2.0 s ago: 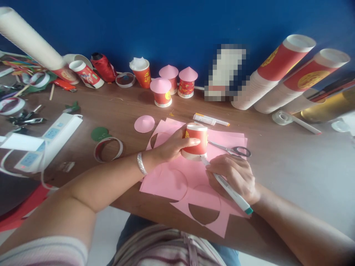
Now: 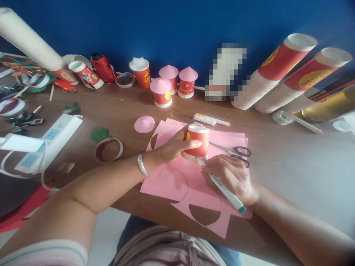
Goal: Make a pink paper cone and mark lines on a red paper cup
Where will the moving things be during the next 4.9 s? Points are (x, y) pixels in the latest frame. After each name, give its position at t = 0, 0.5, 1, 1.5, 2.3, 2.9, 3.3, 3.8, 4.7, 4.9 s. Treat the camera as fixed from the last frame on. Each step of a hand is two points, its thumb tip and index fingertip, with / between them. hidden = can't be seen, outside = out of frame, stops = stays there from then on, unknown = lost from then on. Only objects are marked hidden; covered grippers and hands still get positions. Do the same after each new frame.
left hand: (204, 143)/(203, 138) (205, 145)/(201, 146) (204, 146)/(201, 147) (204, 145)/(203, 138) (203, 145)/(204, 136) (203, 144)/(203, 139) (202, 145)/(204, 139) (201, 145)/(204, 137) stops
right hand: (207, 167)/(202, 171) (208, 167)/(204, 170) (209, 166)/(205, 170) (208, 165)/(207, 170) (210, 165)/(208, 172) (210, 166)/(207, 171) (210, 165)/(207, 170) (211, 163)/(208, 168) (211, 164)/(208, 171) (211, 165)/(207, 171)

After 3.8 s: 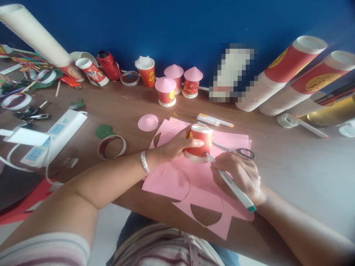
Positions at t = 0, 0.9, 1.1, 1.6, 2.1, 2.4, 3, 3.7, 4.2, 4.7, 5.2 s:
white marker with green end: (232, 184) (231, 187) (231, 187) (231, 186) (232, 187) (231, 188) (230, 189) (232, 188) (233, 185) (231, 194) (229, 195)
left hand: (206, 144)/(208, 137) (205, 142)/(208, 136) (205, 142)/(208, 135) (204, 142)/(209, 135) (204, 141)/(209, 134) (204, 142)/(209, 135) (206, 142)/(208, 136) (206, 145)/(207, 135) (205, 145)/(207, 136) (199, 135)/(206, 126) (209, 143)/(205, 137)
right hand: (215, 163)/(212, 168) (215, 164)/(212, 171) (214, 166)/(211, 171) (216, 165)/(212, 171) (217, 165)/(212, 173) (214, 165)/(212, 173) (214, 166)/(209, 173) (214, 168)/(210, 174) (214, 169)/(213, 175) (213, 175)/(209, 183) (211, 177)/(207, 184)

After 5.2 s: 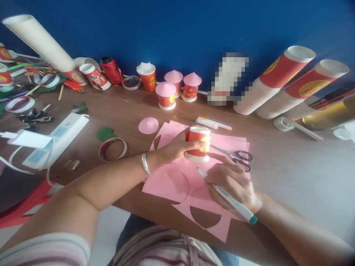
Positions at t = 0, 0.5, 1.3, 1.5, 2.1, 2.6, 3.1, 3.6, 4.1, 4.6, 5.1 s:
white marker with green end: (227, 196) (232, 187) (231, 185) (230, 185) (234, 187) (230, 189) (229, 189) (231, 187) (232, 191) (228, 193) (227, 193)
right hand: (210, 179)/(205, 185) (214, 168)/(211, 173) (213, 168)/(210, 173) (212, 168)/(209, 172) (214, 171)/(212, 175) (212, 169)/(209, 173) (211, 171)/(207, 175) (214, 167)/(210, 173) (213, 170)/(211, 176) (211, 172)/(208, 176) (210, 173)/(205, 177)

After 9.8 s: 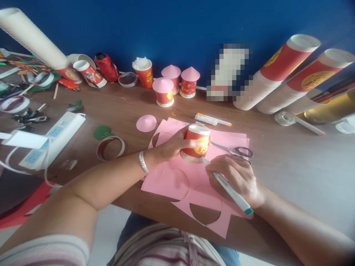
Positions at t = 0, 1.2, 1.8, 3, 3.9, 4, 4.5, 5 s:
white marker with green end: (229, 188) (229, 188) (228, 190) (228, 195) (223, 192) (223, 193) (221, 194) (228, 188)
left hand: (205, 144)/(207, 137) (204, 142)/(207, 136) (204, 143)/(207, 138) (202, 138)/(204, 131) (208, 141)/(205, 129) (208, 144)/(205, 129) (208, 140)/(205, 133) (209, 140)/(205, 135)
right hand: (212, 166)/(208, 172) (213, 167)/(209, 173) (211, 168)/(207, 174) (212, 173)/(206, 181) (207, 175)/(202, 179) (206, 176)/(202, 180) (206, 177)/(201, 181) (211, 168)/(206, 172)

